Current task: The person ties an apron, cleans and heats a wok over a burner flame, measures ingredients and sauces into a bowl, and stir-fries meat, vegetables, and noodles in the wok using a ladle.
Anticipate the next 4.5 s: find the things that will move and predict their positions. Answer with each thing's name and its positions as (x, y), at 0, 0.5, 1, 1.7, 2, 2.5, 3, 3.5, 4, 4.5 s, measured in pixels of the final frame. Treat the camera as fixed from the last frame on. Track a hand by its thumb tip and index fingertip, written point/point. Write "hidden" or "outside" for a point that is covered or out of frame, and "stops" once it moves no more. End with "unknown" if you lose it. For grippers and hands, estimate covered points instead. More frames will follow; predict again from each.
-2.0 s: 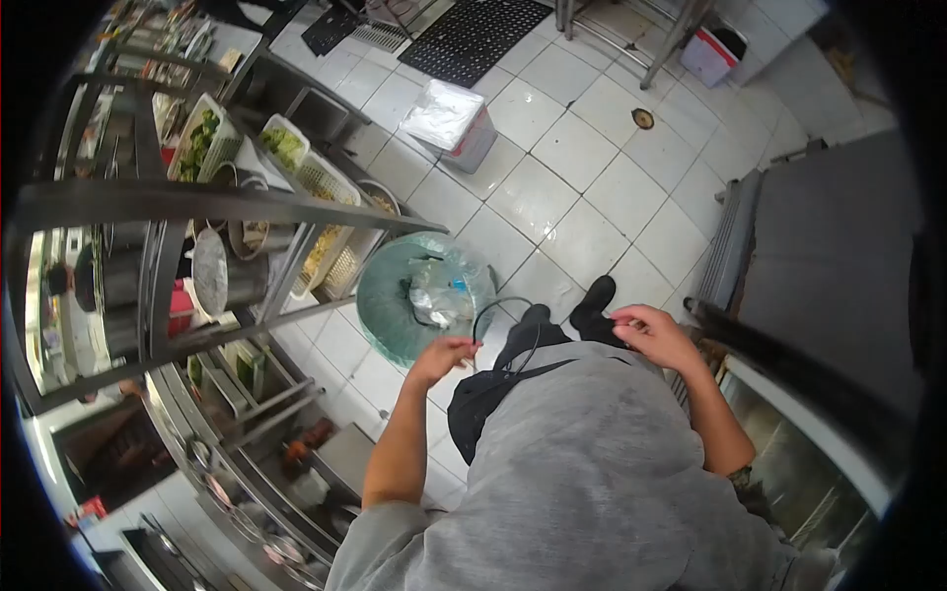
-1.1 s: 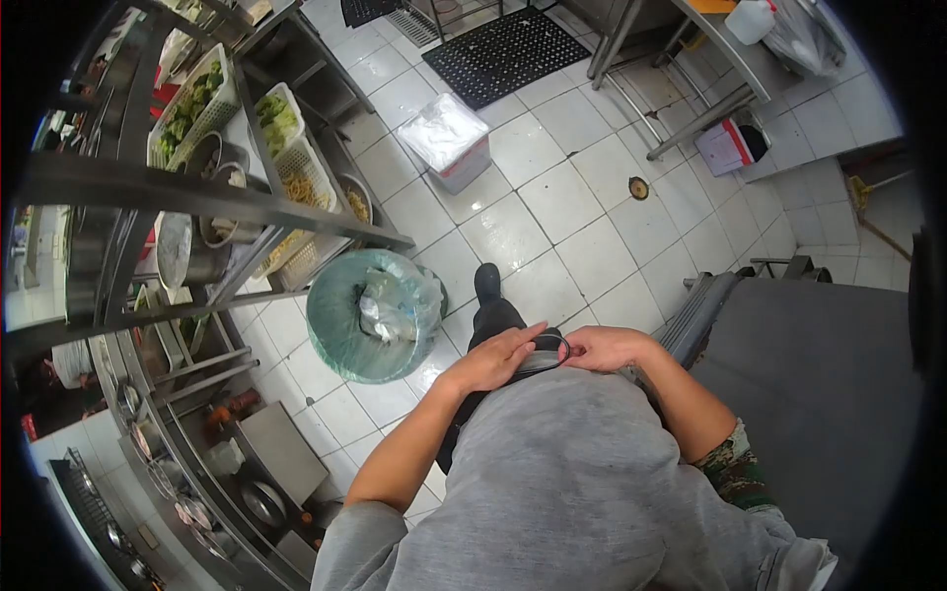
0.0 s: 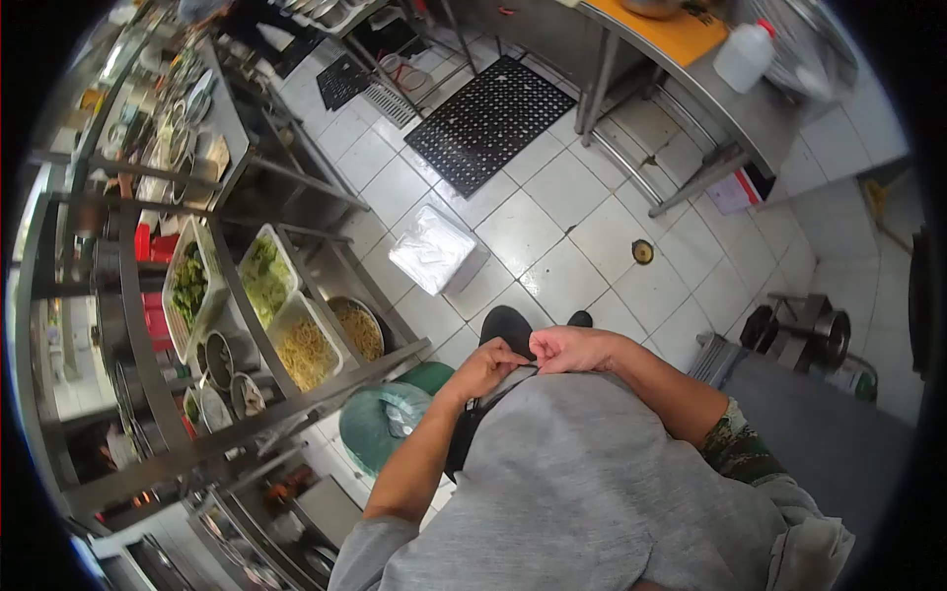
left hand: (514, 368)/(527, 361) (524, 272)/(532, 269) (502, 214)/(514, 215) (524, 149)/(533, 148) (510, 102)/(524, 111) (452, 75)/(456, 79) (426, 42)/(419, 60) (432, 26)/(436, 31) outside/(468, 7) outside/(482, 15)
right hand: (537, 376)/(546, 363) (548, 273)/(548, 257) (520, 192)/(523, 182) (520, 128)/(522, 117) (526, 114)/(532, 108) (465, 79)/(471, 77) (443, 54)/(443, 57) (442, 19)/(441, 26) outside outside

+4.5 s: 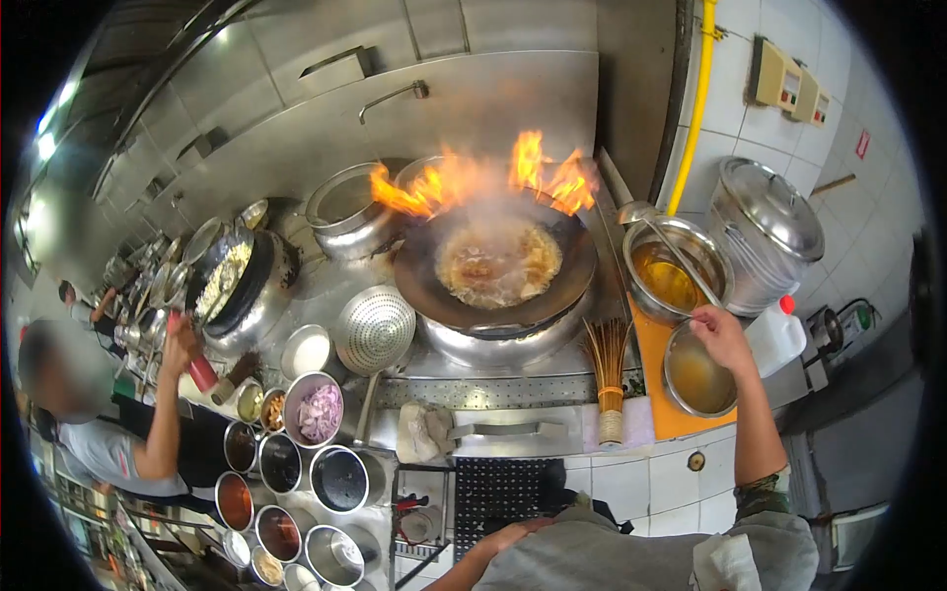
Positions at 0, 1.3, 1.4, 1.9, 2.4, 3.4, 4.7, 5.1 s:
large black wok: (496, 266) (496, 266) (495, 264) (497, 296) (492, 315) (464, 273) (487, 260) (487, 260)
long steel ladle with wooden grip: (673, 254) (618, 252) (621, 259) (553, 205) (511, 207) (396, 166) (361, 218) (377, 308)
grey cloth rag: (425, 431) (475, 352) (488, 347) (470, 407) (459, 446) (436, 414) (431, 424) (429, 416)
left hand: (547, 531)/(556, 522) (457, 324)/(481, 326) (474, 311)/(492, 318) (467, 381)/(481, 372) (441, 423)/(461, 416) (402, 394)/(437, 375) (432, 416)/(415, 418) (432, 415)/(401, 410)
right hand: (693, 329)/(693, 320) (665, 337)/(661, 313) (667, 346)/(663, 319) (597, 248)/(587, 218) (588, 232)/(557, 203) (432, 134)/(395, 133) (371, 205)/(373, 206) (408, 314)/(410, 313)

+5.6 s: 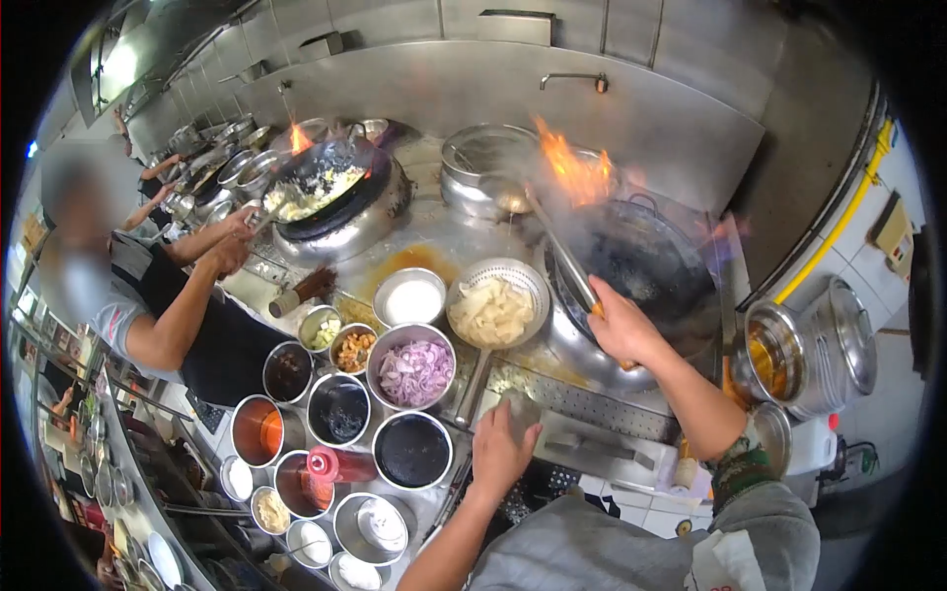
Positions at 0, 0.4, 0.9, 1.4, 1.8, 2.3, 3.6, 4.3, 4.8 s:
large black wok: (633, 273) (633, 273) (633, 273) (633, 273) (633, 273) (642, 285) (646, 278) (656, 284) (647, 223)
long steel ladle with wooden grip: (559, 248) (522, 175) (608, 192) (717, 284) (785, 351) (779, 343) stops
bamboo wok brush: (687, 461) (687, 461) (687, 461) (687, 461) (687, 461) (699, 416) (676, 293) (757, 235) (799, 351)
left hand: (538, 427)/(505, 399) (520, 459)/(495, 435) (532, 493)/(517, 469) (597, 481)/(593, 454) (662, 373)/(660, 350) (677, 366)/(664, 364) (570, 446)/(566, 421) (675, 376)/(656, 373) (687, 262)/(653, 263)
right hand: (594, 318)/(598, 282) (525, 195)/(522, 195) (649, 195)/(650, 198) (748, 346)/(741, 330) (789, 430)/(796, 401) (677, 462)/(699, 444) (693, 313)/(686, 301) (766, 271)/(766, 262) (818, 409)/(819, 382)

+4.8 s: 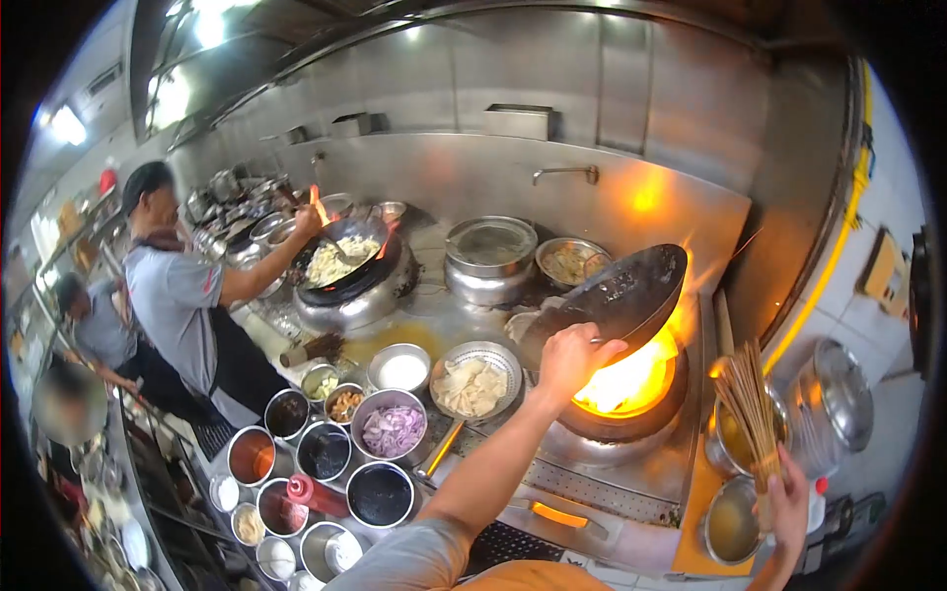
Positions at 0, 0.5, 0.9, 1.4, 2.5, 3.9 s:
large black wok: (607, 310) (553, 284) (616, 365) (608, 376) hidden hidden
bamboo wok brush: (753, 421) (739, 485) (672, 485) hidden hidden hidden
left hand: (623, 344)/(594, 346) (598, 301)/(578, 322) (635, 444)/(618, 442) (635, 428)/(630, 405) unknown
right hand: (774, 477)/(780, 449) (748, 544)/(756, 525) (657, 526)/(678, 506) (669, 498)/(673, 477) outside unknown

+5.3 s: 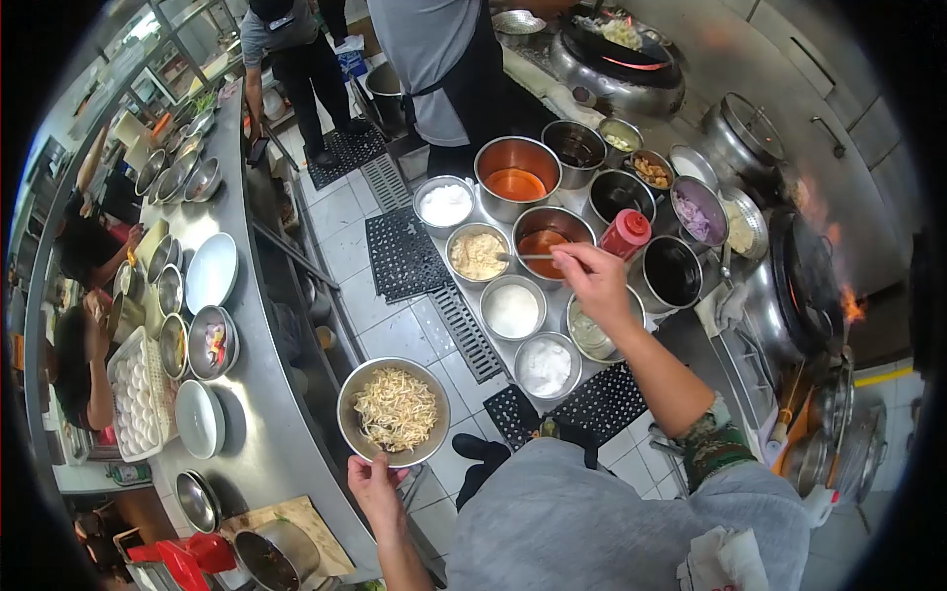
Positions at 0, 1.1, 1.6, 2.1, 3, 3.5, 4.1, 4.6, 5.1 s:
steel bowl of shredded noodles and sprouts: (394, 412) (404, 362) (393, 370) (393, 377) (424, 391) (425, 417) (434, 439) (489, 374) (609, 190)
small steel spoon: (525, 257) (492, 270) (469, 328) (521, 308) (519, 328) (552, 372) (544, 357) (520, 320) hidden
left hand: (380, 454)/(377, 461) (390, 406)/(388, 416) (391, 398)/(388, 411) (391, 404)/(388, 415) (402, 414)/(399, 424) (391, 428)/(387, 437) (409, 425)/(399, 435) (418, 429)/(414, 439) (489, 311)/(487, 319)
right hand: (560, 258)/(557, 254) (558, 246)/(551, 253) (512, 316)/(505, 314) (560, 298)/(559, 297) (590, 309)/(582, 314) (592, 378)/(588, 376) (615, 360)/(606, 359) (624, 151)/(633, 151) (604, 151)/(610, 157)

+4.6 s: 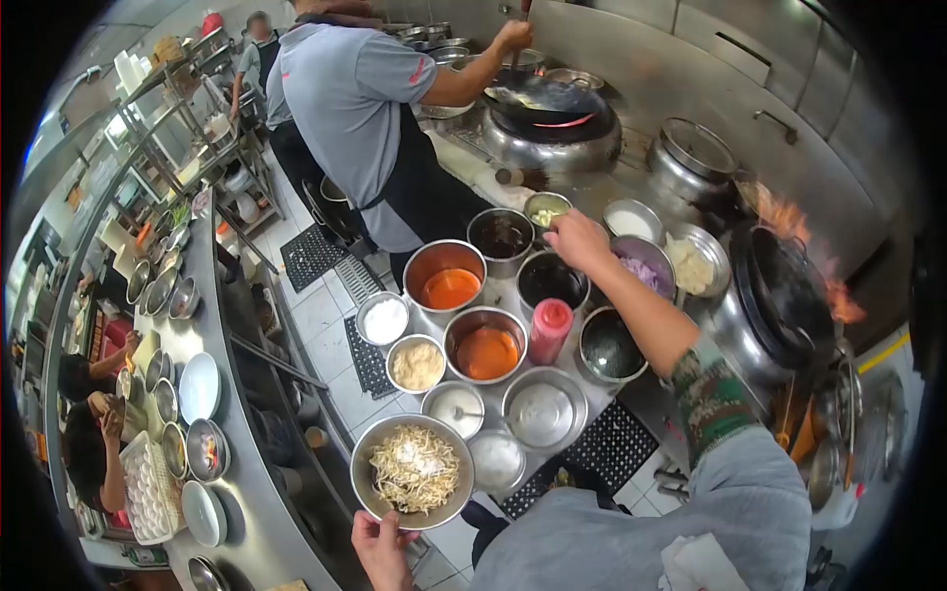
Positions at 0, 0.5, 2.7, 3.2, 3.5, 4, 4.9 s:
large black wok: (789, 293) (789, 293) (789, 293) (790, 261) (786, 258) stops
bamboo wok brush: hidden hidden (789, 370) (788, 374) (858, 285) (808, 259) (840, 261)
steel bowl of shredded noodles and sprouts: (413, 471) (444, 365) hidden hidden hidden hidden hidden
left hand: (389, 513)/(387, 520) (430, 413)/(429, 420) (594, 327)/(577, 318) (789, 305)/(783, 301) stops
right hand: (547, 232)/(557, 229) (539, 227)/(548, 231) (834, 348)/(837, 350) (783, 402)/(781, 401) (856, 313)/(854, 307) (798, 285)/(801, 275) (834, 289)/(844, 285)

